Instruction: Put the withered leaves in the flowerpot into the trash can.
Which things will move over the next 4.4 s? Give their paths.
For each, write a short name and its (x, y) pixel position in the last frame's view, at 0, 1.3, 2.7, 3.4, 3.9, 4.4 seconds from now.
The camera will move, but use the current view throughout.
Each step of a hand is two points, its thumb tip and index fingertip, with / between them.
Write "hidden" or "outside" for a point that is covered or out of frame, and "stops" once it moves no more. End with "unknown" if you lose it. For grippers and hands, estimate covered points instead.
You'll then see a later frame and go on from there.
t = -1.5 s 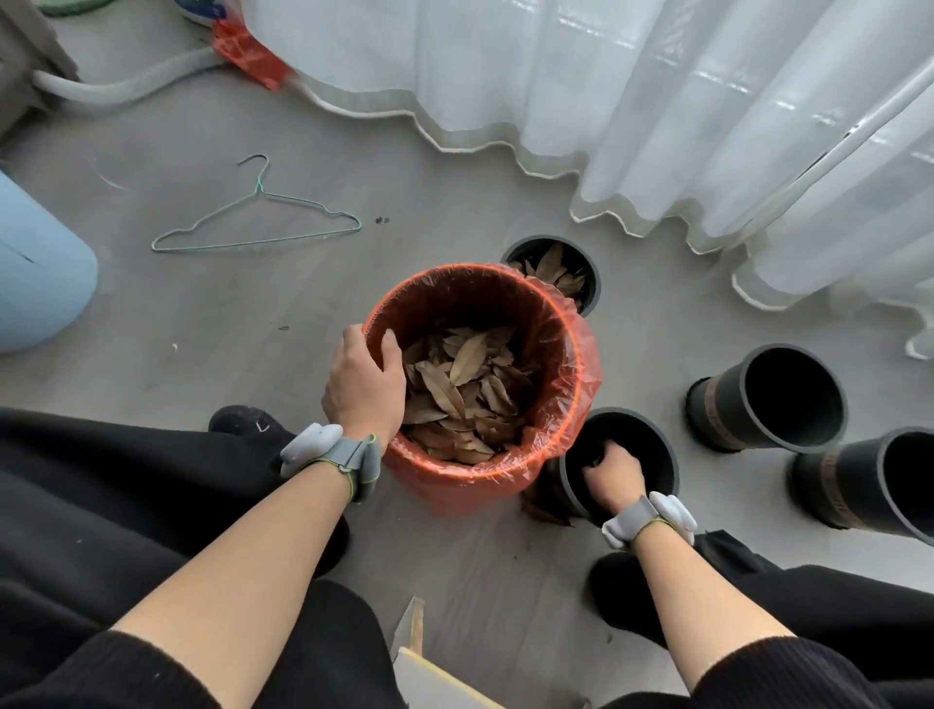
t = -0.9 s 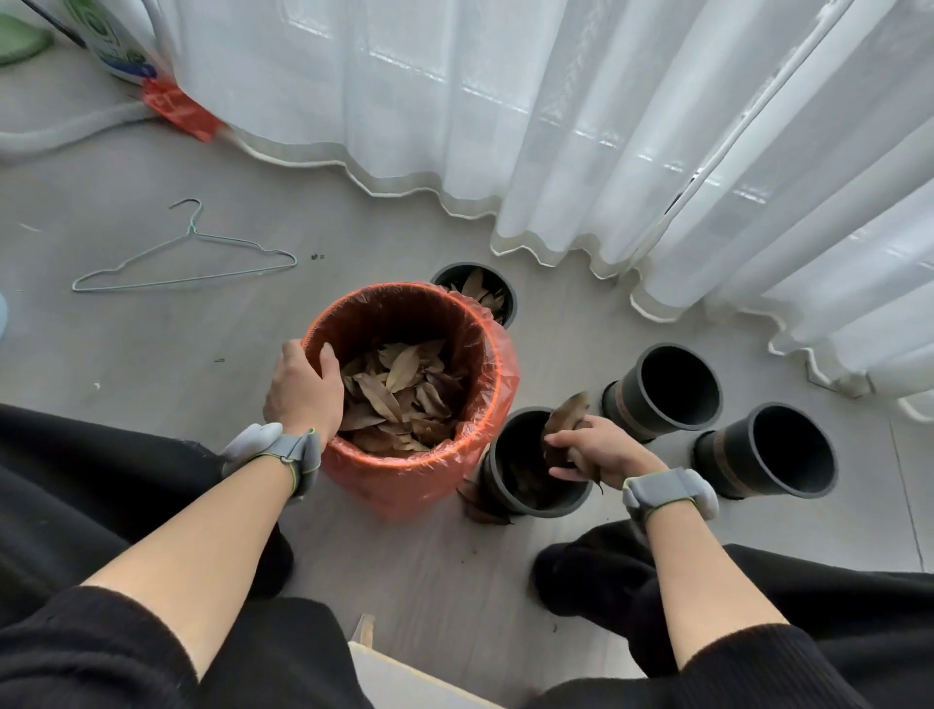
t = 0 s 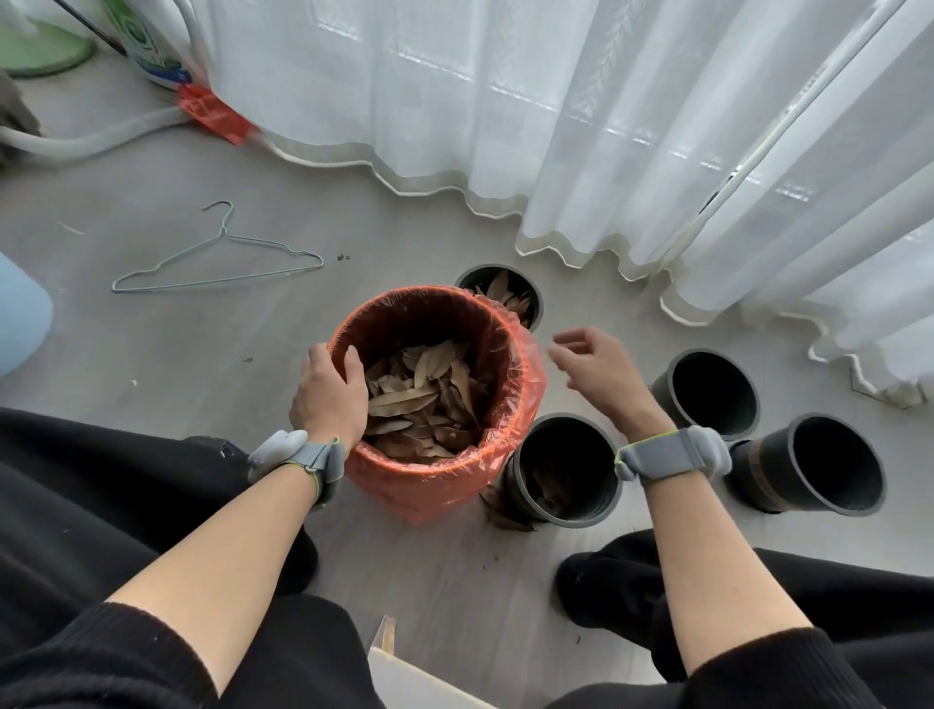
orange trash can with plastic liner: (432, 395) (437, 382) (436, 388) (447, 358) (437, 376) (439, 394)
handful of withered brown leaves: hidden hidden hidden hidden (546, 456) (584, 430)
right hand: (545, 346)/(550, 338) (548, 439)/(557, 437) (568, 348)/(573, 354) (542, 470)/(546, 454) (537, 463)/(541, 455) (586, 430)/(593, 421)

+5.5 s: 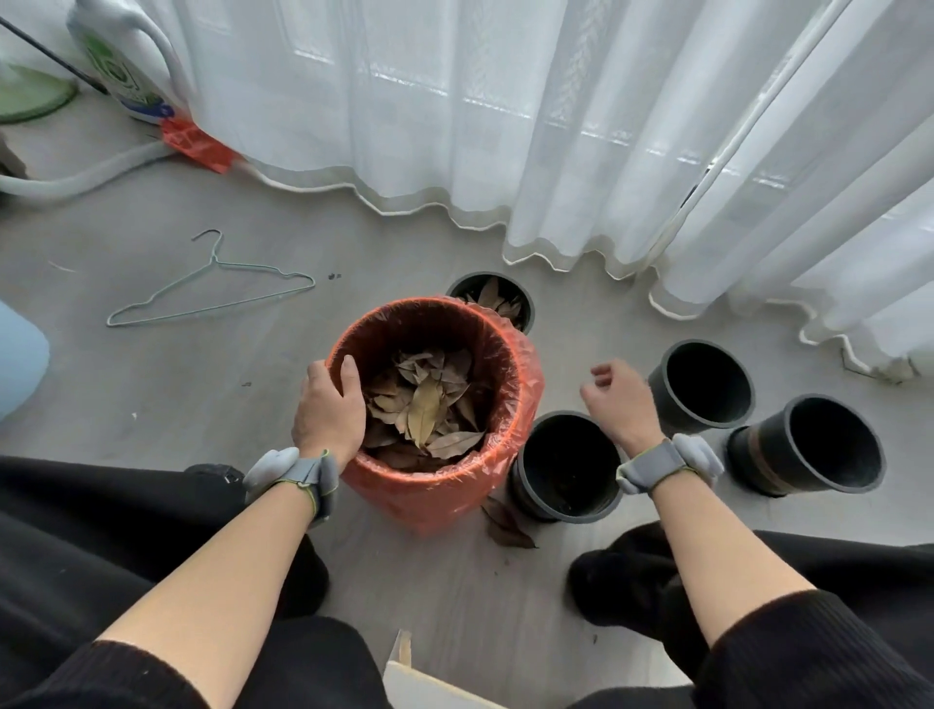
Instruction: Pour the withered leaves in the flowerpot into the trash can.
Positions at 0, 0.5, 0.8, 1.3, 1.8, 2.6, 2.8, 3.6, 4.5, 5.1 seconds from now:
black flowerpot with brown label: (566, 468) (597, 440) (666, 307) (436, 290) (371, 255) (401, 243) (331, 210) (372, 220) (682, 323) (597, 467)
left hand: (345, 359)/(332, 374) (295, 332)/(291, 338) (456, 279)/(458, 287) (360, 221)/(456, 272) (435, 283)/(297, 225) (475, 311)/(301, 190) (427, 268)/(234, 171) (456, 286)/(269, 179) (605, 275)/(587, 292) (543, 390)/(542, 366)
right hand: (587, 385)/(594, 375) (647, 425)/(646, 413) (735, 291)/(727, 273) (511, 247)/(504, 221) (480, 257)/(471, 250) (489, 201)/(473, 231) (578, 173)/(562, 192) (515, 191)/(498, 210) (742, 326)/(729, 321) (636, 488)/(627, 498)

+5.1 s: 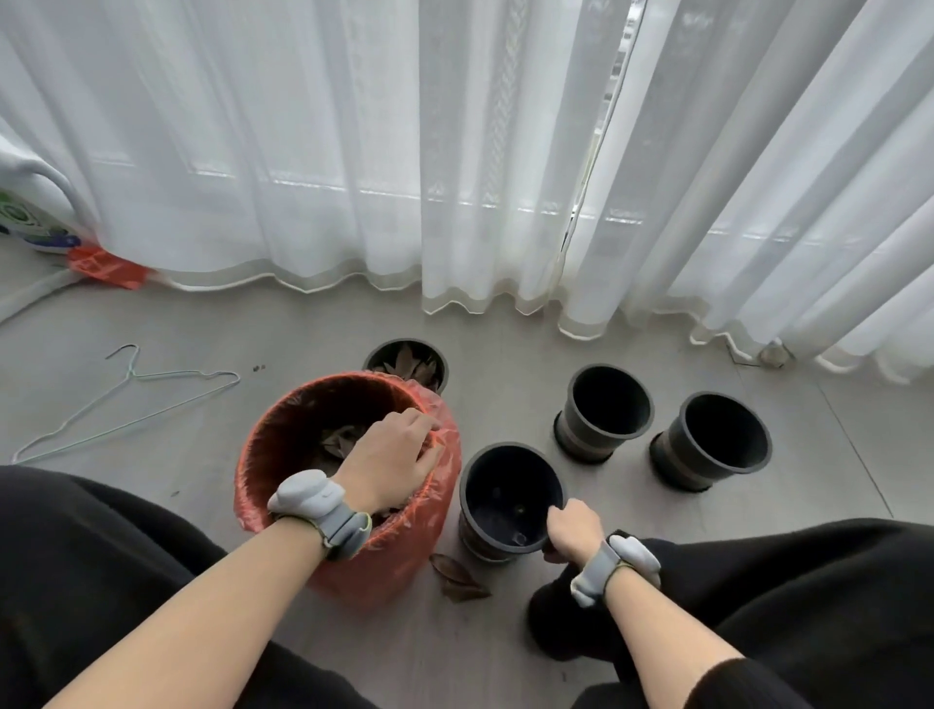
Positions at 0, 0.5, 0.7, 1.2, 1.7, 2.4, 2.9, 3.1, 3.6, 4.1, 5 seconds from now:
orange trash can with plastic liner: (347, 482) (347, 482) (347, 482) (347, 482) (357, 476) (271, 467) (294, 471) (340, 479) (362, 471) (351, 473) (352, 478)
black flowerpot with brown label: (511, 501) (508, 499) (523, 460) (517, 391) (536, 399) stops
black flowerpot with brown label: (406, 365) (406, 365) (406, 365) (406, 365) (406, 365) (403, 377) (436, 468) (484, 491) stops
round black pot saucer: (490, 550) (489, 543) (503, 499) (499, 427) (527, 437) hidden hidden hidden hidden hidden hidden
handful of withered brown leaves: hidden hidden hidden hidden hidden hidden hidden hidden (484, 482) (476, 496) (435, 392)
left hand: (442, 441)/(441, 419) (411, 426)/(407, 403) (372, 409)/(362, 391) (313, 420)/(295, 398) (289, 438)/(255, 424) (153, 492)/(147, 489) (187, 488)/(182, 483) (237, 482)/(233, 470) (258, 470)/(253, 465) (244, 474)/(240, 470) (248, 478)/(244, 473)
right hand: (557, 513)/(550, 525) (544, 515)/(541, 525) (550, 484)/(546, 496) (539, 413)/(541, 425) (578, 422)/(583, 447) (428, 405)/(427, 397) (473, 499)/(467, 494) (519, 527)/(507, 518) (469, 504)/(493, 453) (477, 477)/(478, 471) (429, 375)/(427, 375)

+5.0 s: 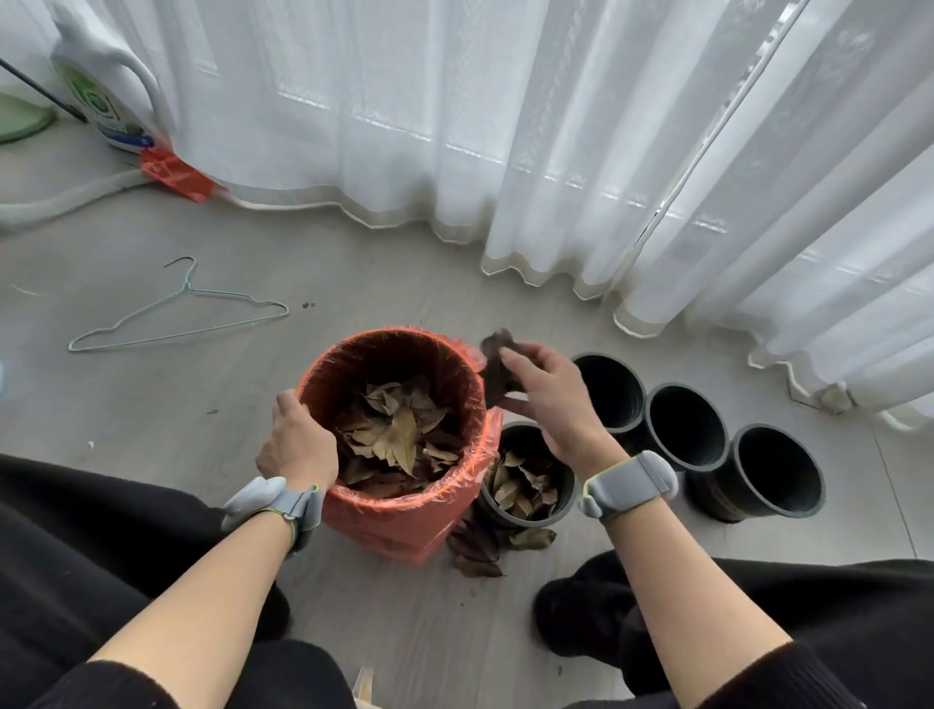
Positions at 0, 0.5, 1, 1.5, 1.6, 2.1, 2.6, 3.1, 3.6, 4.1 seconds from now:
handful of withered brown leaves: (498, 367) (399, 418) hidden hidden hidden hidden hidden hidden hidden hidden
handful of withered brown leaves: hidden hidden hidden (514, 472) (517, 468) (536, 447) (453, 375) (409, 418) hidden hidden
handful of withered brown leaves: hidden hidden hidden hidden hidden hidden hidden hidden (505, 478) (525, 476)
right hand: (504, 349)/(498, 349) (523, 431)/(528, 424) (490, 472)/(502, 458) (517, 456)/(527, 454) (525, 450)/(534, 448) (553, 429)/(563, 436) (472, 356)/(478, 352) (530, 447)/(530, 425) (526, 486)/(514, 479) (549, 471)/(545, 468)

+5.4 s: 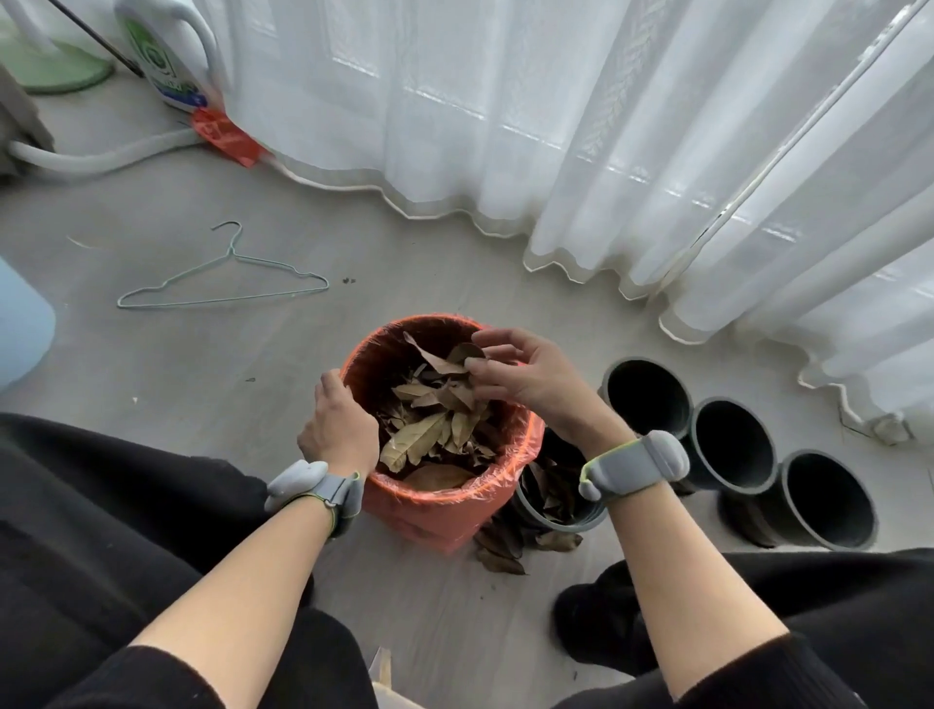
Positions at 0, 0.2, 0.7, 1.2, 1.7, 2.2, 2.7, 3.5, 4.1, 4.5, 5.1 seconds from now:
handful of withered brown leaves: hidden hidden hidden (547, 461) (571, 473) (609, 421) (476, 369) (442, 403) hidden hidden hidden
handful of withered brown leaves: hidden hidden hidden hidden hidden hidden hidden hidden (544, 460) (563, 463) (566, 456)
right hand: (471, 366)/(471, 345) (493, 392)/(489, 368) (527, 484)/(553, 444) (533, 469)/(547, 454) (575, 472)/(584, 466) (624, 399)/(613, 398) (459, 362)/(466, 353) (528, 490)/(551, 463) (536, 471)/(546, 468) (560, 459)/(565, 458) (581, 436)/(580, 437)

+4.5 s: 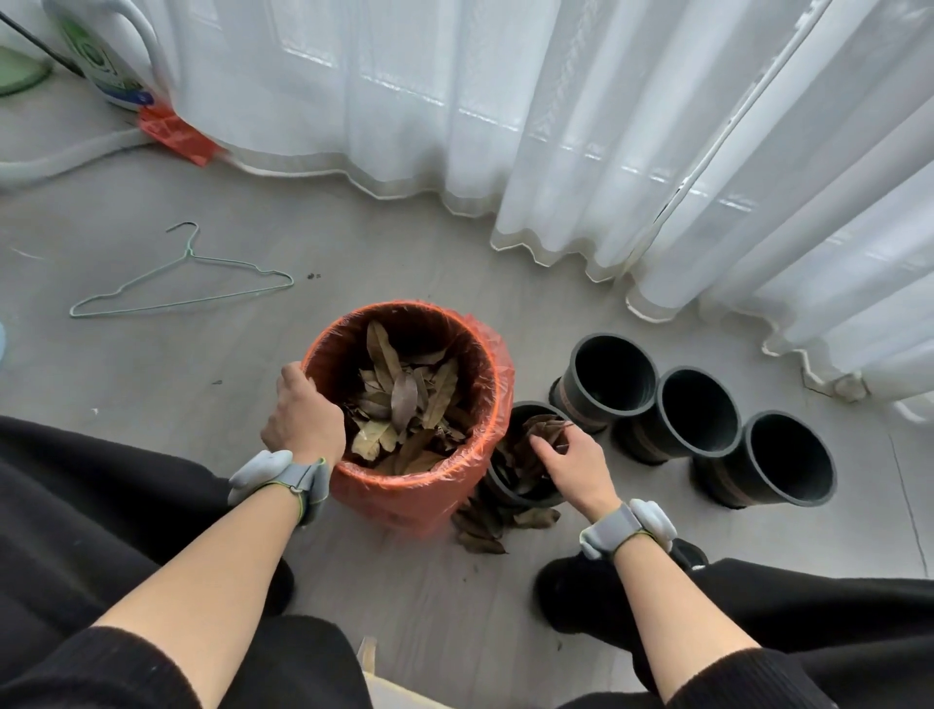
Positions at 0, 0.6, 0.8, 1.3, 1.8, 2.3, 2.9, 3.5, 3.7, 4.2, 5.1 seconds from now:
handful of withered brown leaves: (537, 441) (539, 433) (551, 389) (400, 371) (378, 388) hidden hidden hidden hidden hidden hidden
handful of withered brown leaves: hidden hidden hidden hidden hidden hidden (529, 462) (552, 357) (470, 362) (392, 396) hidden
right hand: (532, 436)/(537, 435) (550, 411)/(549, 413) (568, 373)/(561, 375) (412, 341)/(418, 336) (532, 412)/(540, 405) (504, 465)/(510, 447) (523, 450)/(528, 447) (553, 359)/(550, 354) (477, 362)/(476, 355) (523, 422)/(538, 414) (516, 457)/(520, 454)

